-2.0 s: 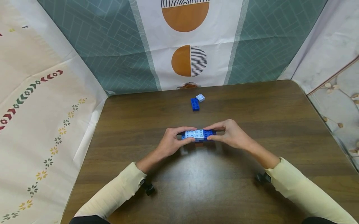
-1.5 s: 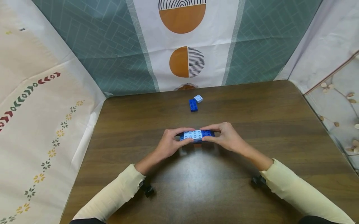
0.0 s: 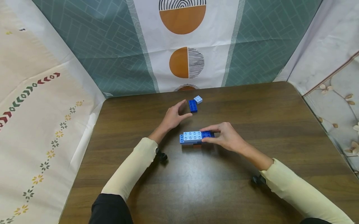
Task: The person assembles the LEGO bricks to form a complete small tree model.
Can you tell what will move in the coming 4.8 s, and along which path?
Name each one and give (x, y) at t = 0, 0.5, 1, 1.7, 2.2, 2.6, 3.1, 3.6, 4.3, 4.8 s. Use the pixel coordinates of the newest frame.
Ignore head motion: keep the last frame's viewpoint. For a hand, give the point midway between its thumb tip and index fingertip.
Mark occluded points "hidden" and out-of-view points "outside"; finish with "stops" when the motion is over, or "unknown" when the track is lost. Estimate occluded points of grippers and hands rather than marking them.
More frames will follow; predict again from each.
dark blue rectangular LEGO brick: (193, 106) (193, 106) (192, 106) (188, 109) (192, 121) (197, 133) stops
left hand: (187, 107) (193, 104) (192, 104) (186, 108) (188, 122) (192, 134) stops

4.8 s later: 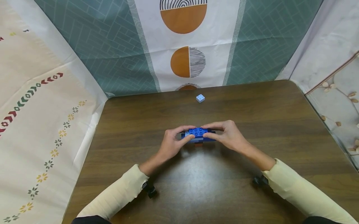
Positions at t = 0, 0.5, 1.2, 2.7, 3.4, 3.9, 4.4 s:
small light blue square LEGO brick: (200, 98) (200, 98) (200, 98) (199, 99) (197, 101) (197, 111) (200, 124)
right hand: (202, 132) (200, 132) (200, 132) (198, 98) (196, 100) (195, 111) (198, 124)

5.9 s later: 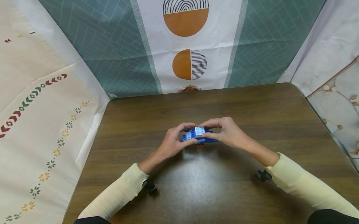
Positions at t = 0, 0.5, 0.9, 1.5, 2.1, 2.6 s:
blue LEGO tree model with orange trunk: (200, 141) (200, 141) (200, 140) (200, 141) (199, 135) (199, 128)
dark blue rectangular LEGO brick: (200, 135) (200, 136) (200, 135) (200, 134) (199, 126) (198, 118)
small light blue square LEGO brick: (200, 131) (200, 131) (200, 131) (200, 131) (198, 120) (197, 113)
left hand: (195, 133) (196, 132) (194, 131) (187, 139) (184, 132) (184, 126)
right hand: (200, 132) (199, 133) (205, 130) (214, 138) (213, 132) (212, 124)

